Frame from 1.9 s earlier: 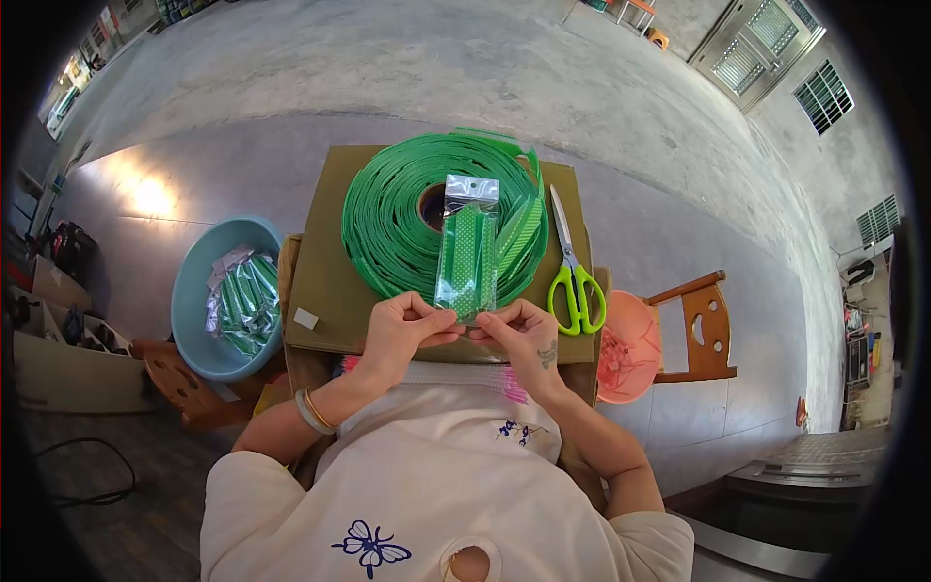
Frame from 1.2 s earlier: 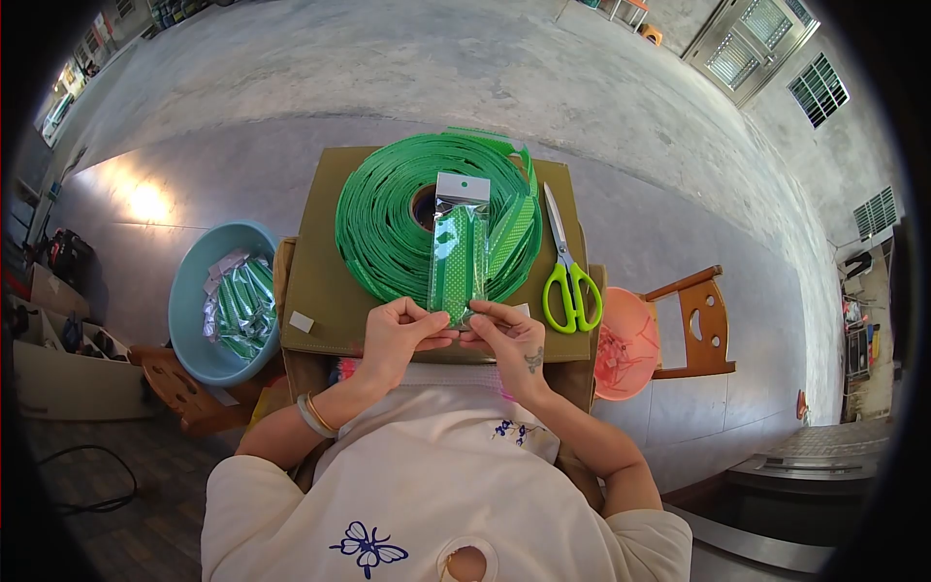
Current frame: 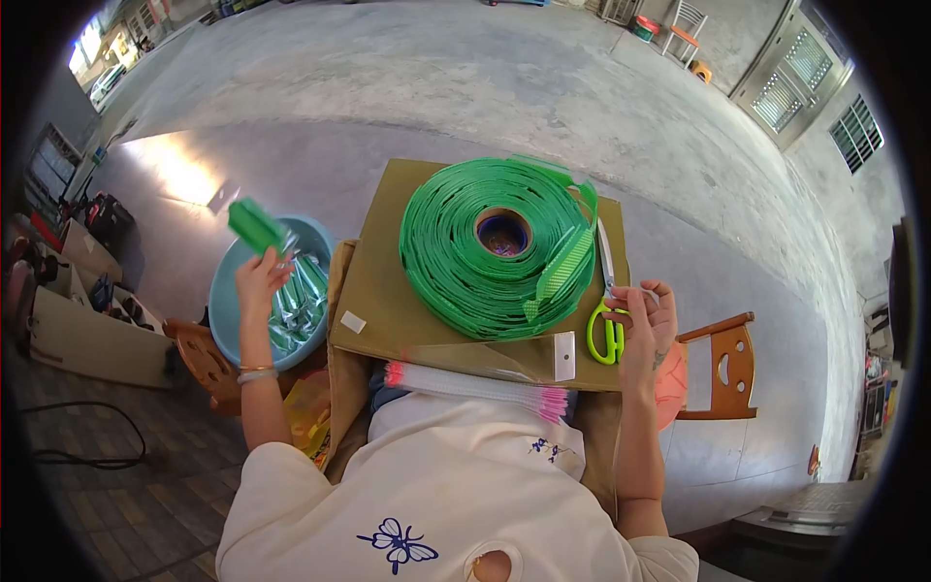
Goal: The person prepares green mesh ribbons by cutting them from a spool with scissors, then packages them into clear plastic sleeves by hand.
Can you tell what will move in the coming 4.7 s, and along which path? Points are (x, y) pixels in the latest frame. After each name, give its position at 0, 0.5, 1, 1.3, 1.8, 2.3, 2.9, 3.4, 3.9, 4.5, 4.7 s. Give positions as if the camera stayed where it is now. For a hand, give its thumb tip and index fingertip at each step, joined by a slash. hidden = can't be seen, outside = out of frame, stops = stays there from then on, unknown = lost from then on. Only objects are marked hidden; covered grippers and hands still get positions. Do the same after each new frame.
clear sleeve packed with green ribbon: (255, 226) (293, 288) (293, 288) hidden hidden hidden hidden hidden hidden hidden hidden
lime-green handled scissors: (608, 301) (608, 301) (608, 301) (608, 301) (608, 301) (608, 301) (614, 297) (668, 299) (575, 320) (557, 301) (558, 300)
green mesh ribbon strip: (564, 265) (564, 265) (551, 190) (266, 136) (369, 249) (362, 268) (396, 344) (497, 302) (439, 290) (422, 300) (422, 300)
left hand: (271, 246)/(278, 254) (396, 211)/(385, 193) (544, 165)/(545, 175) (187, 134)/(200, 114) (405, 319)/(399, 283) (409, 326)/(405, 320) (555, 373)/(534, 349) (572, 246)/(566, 253) (484, 247)/(481, 252) (467, 262)/(461, 268) (467, 263)/(461, 269)
right hand: (638, 289)/(641, 283) (616, 319)/(626, 314) (604, 320)/(624, 313) (604, 318)/(626, 308) (604, 319)/(628, 314) (601, 322)/(626, 325) (602, 321)/(626, 325) (665, 315)/(630, 324) (620, 348)/(553, 382) (576, 314)/(542, 354) (578, 313)/(548, 353)

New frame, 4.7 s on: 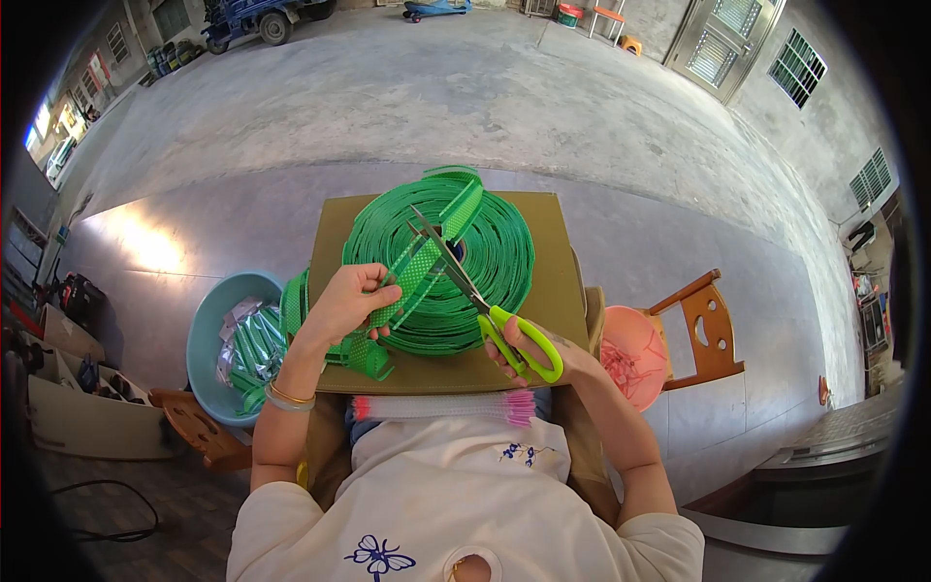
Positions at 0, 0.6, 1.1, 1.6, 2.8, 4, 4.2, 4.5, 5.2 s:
lime-green handled scissors: (484, 308) (554, 252) (561, 293) stops
green mesh ribbon strip: (364, 332) (362, 333) (503, 255) (528, 234) (537, 208) (545, 212) (546, 215) (587, 237) (552, 264)
left hand: (399, 289)/(396, 296) (400, 291)/(399, 296) (488, 272)/(480, 268) (480, 280)/(493, 261) (396, 294)/(401, 285) (407, 315)/(421, 292) (423, 324)/(427, 248) (473, 265)/(457, 211) (528, 303)/(550, 282)
right hand: (512, 315)/(498, 359) (548, 285)/(561, 291) (549, 263)/(535, 250) (585, 185)/(565, 186) (670, 154)/(651, 130) (657, 171)/(649, 162) (653, 181)/(645, 168) (698, 190)/(691, 175) (569, 193)/(544, 188)

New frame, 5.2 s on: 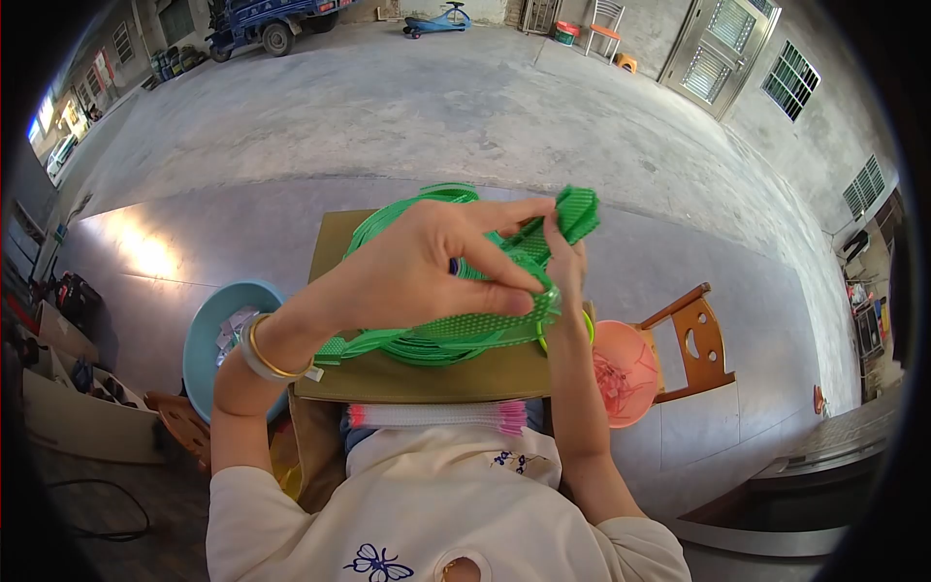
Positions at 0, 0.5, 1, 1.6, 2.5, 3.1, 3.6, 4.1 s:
green mesh ribbon strip: (541, 276) (497, 265) (518, 286) (467, 312) (475, 308) (469, 315) (456, 280) (459, 326)
left hand: (517, 310)/(538, 290) (520, 204)/(515, 202) (409, 363)/(417, 354) (513, 269)/(508, 255) (475, 254)/(482, 245) (456, 277)/(478, 259) (464, 255)/(454, 252) (455, 283)/(474, 256)
right hand: (559, 209)/(536, 205) (502, 226)/(470, 230) (613, 212)/(602, 198) (498, 248)/(459, 251) (455, 323)/(437, 323) (448, 326)/(430, 330) (476, 300)/(478, 264) (462, 320)/(438, 316)

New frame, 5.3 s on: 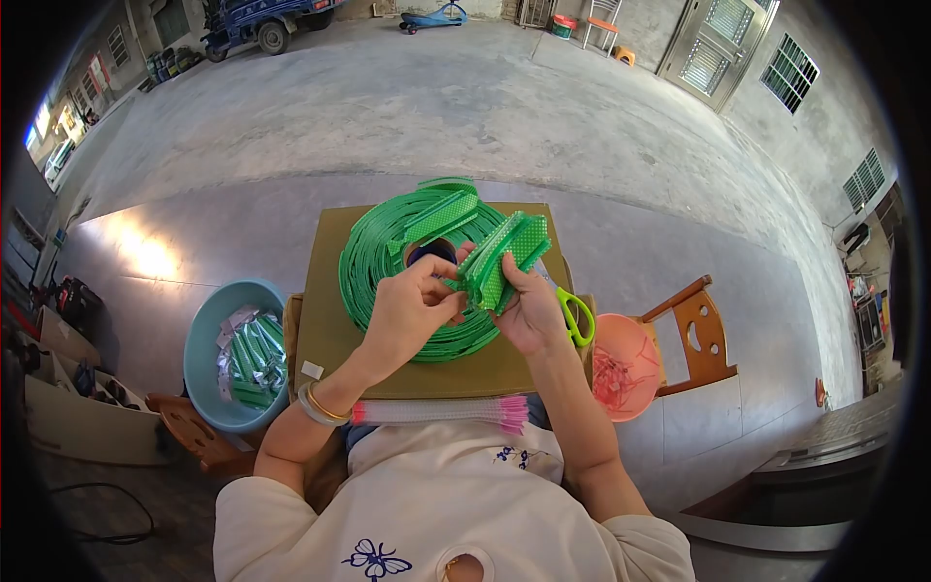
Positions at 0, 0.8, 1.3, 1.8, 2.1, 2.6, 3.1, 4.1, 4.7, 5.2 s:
green mesh ribbon strip: (502, 259) (510, 260) (505, 268) (504, 280) (527, 258) (526, 264) (450, 293) (544, 258) (497, 267) (443, 296)
clear plastic sleeve with white header: hidden hidden hidden hidden hidden hidden hidden (424, 311) (457, 263) (402, 234)
left hand: (462, 292)/(461, 289) (470, 308)/(460, 315) (462, 323)/(484, 310) (469, 316)/(469, 313) (481, 320)/(473, 289) (490, 311)/(494, 306) (437, 278)/(435, 239) (409, 281)/(411, 290) (433, 302)/(454, 258) (403, 253)/(396, 219)
right hand: (511, 249)/(480, 241) (516, 251)/(494, 239) (515, 256)/(475, 254) (517, 259)/(474, 252) (527, 251)/(502, 240) (529, 258)/(502, 248) (456, 309)/(457, 313) (535, 259)/(503, 258) (497, 254)/(474, 262) (447, 310)/(447, 330)

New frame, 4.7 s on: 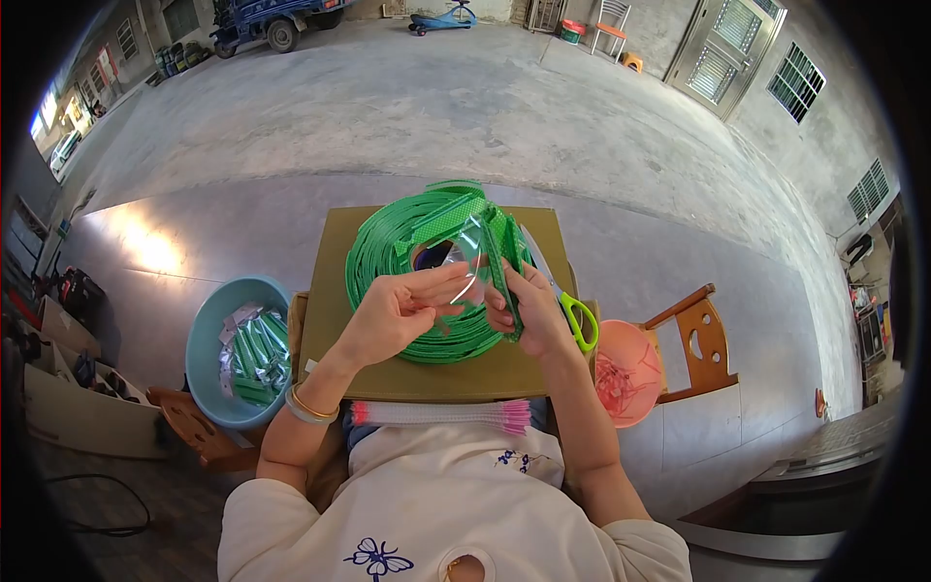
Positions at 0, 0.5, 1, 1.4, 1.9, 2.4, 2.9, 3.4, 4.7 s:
green mesh ribbon strip: (505, 271) (451, 298) (461, 305) (453, 303) (458, 301) (441, 277) (427, 269) (423, 250) (456, 285)
clear plastic sleeve with white header: (465, 266) (411, 236) (392, 232) (414, 226) (434, 229) (414, 256) (416, 260) (421, 255) (455, 279)
left hand: (441, 304)/(462, 261) (412, 254)/(405, 221) (430, 293)/(459, 259) (431, 303)/(462, 295) (434, 311)/(463, 299) (435, 305)/(456, 285) (455, 321)/(460, 271) (410, 275)/(391, 248) (460, 347)/(473, 352)
right hand: (505, 258)/(482, 266) (454, 312)/(453, 332) (456, 291)/(443, 313) (446, 301)/(441, 321) (458, 308)/(443, 328) (478, 296)/(471, 284) (455, 316)/(457, 283) (448, 332)/(456, 272) (479, 361)/(482, 354)

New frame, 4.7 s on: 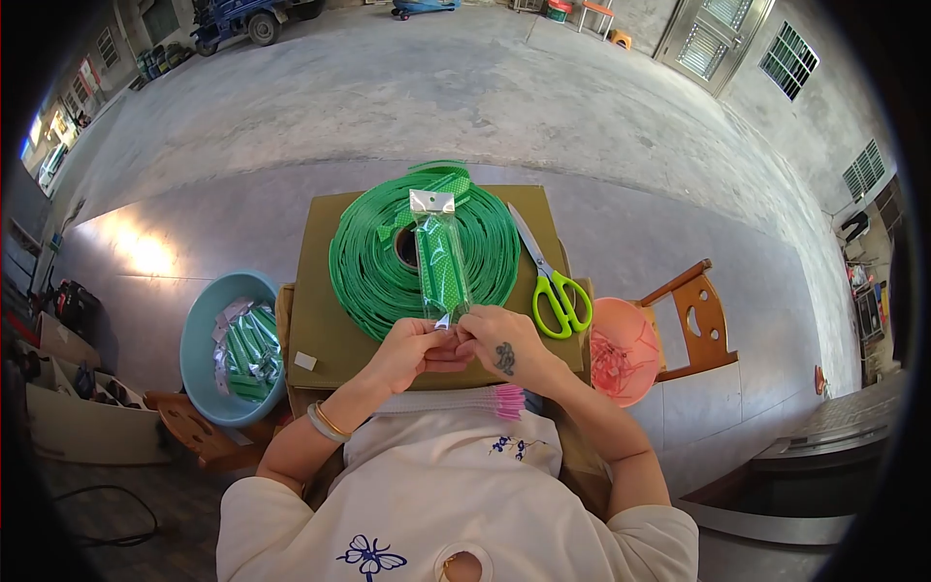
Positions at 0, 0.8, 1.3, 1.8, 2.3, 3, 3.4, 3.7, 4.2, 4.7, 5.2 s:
green mesh ribbon strip: (441, 268) (440, 264) (441, 264) (441, 264) (441, 284) (439, 288) (439, 287) (437, 285) (442, 279) (432, 282) (421, 285)
clear plastic sleeve with white header: (439, 262) (443, 266) (442, 269) (442, 269) (440, 281) (437, 278) (437, 278) (435, 276) (439, 262) (429, 266) (416, 269)
left hand: (448, 332)/(461, 336) (439, 339)/(447, 343) (392, 334)/(395, 327) (440, 328)/(443, 321) (439, 340)/(438, 334) (426, 328)/(422, 336) (426, 329)/(422, 335) (427, 326)/(424, 335) (409, 312)/(415, 319) (428, 332)/(437, 346) (417, 327)/(427, 332)
right hand: (468, 346)/(470, 338) (604, 341)/(604, 343) (629, 314)/(628, 320) (548, 309)/(551, 291) (467, 332)/(467, 324) (459, 327)/(470, 334) (460, 326)/(467, 322) (470, 317)/(469, 317) (460, 320)/(485, 313) (459, 325)/(482, 320) (450, 331)/(470, 322)

